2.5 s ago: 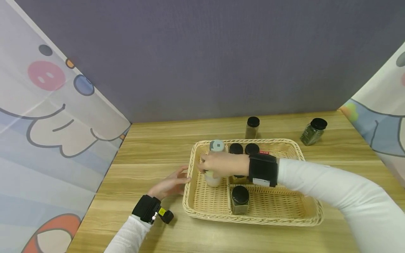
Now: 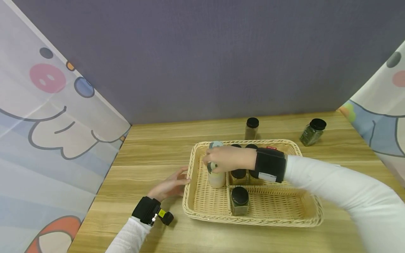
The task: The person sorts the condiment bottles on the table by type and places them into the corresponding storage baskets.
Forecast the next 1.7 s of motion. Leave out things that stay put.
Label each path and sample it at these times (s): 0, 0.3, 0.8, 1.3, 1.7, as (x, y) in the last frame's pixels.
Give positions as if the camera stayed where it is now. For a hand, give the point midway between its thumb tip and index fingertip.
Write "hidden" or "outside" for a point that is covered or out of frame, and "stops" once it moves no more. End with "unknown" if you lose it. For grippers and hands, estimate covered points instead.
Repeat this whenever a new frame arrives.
right hand: (209, 172) (213, 163) (220, 150) (230, 137) (237, 131)

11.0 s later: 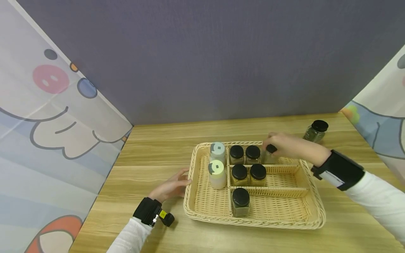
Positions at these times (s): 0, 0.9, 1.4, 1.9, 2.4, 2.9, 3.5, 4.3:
right hand: (270, 157) (269, 161) (268, 161) (267, 159) (266, 157) (264, 154) (272, 142) (295, 131)

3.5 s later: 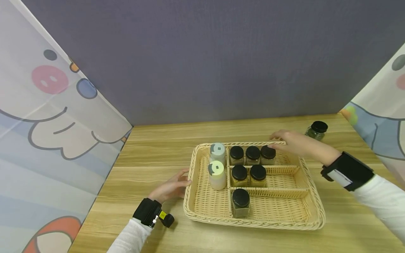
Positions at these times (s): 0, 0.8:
right hand: (271, 143) (295, 131)

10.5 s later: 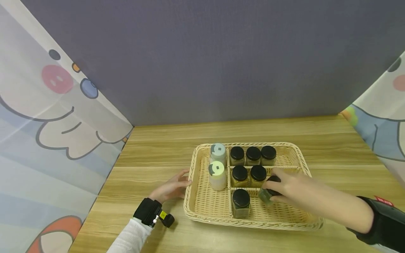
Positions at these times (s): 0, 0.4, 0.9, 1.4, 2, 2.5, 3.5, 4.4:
green herb jar with black lid: (268, 192) (266, 195) (263, 199) (263, 203) stops
right hand: (268, 200) (266, 202) (263, 205) (262, 208) (261, 206) (259, 205) (256, 201) (258, 197)

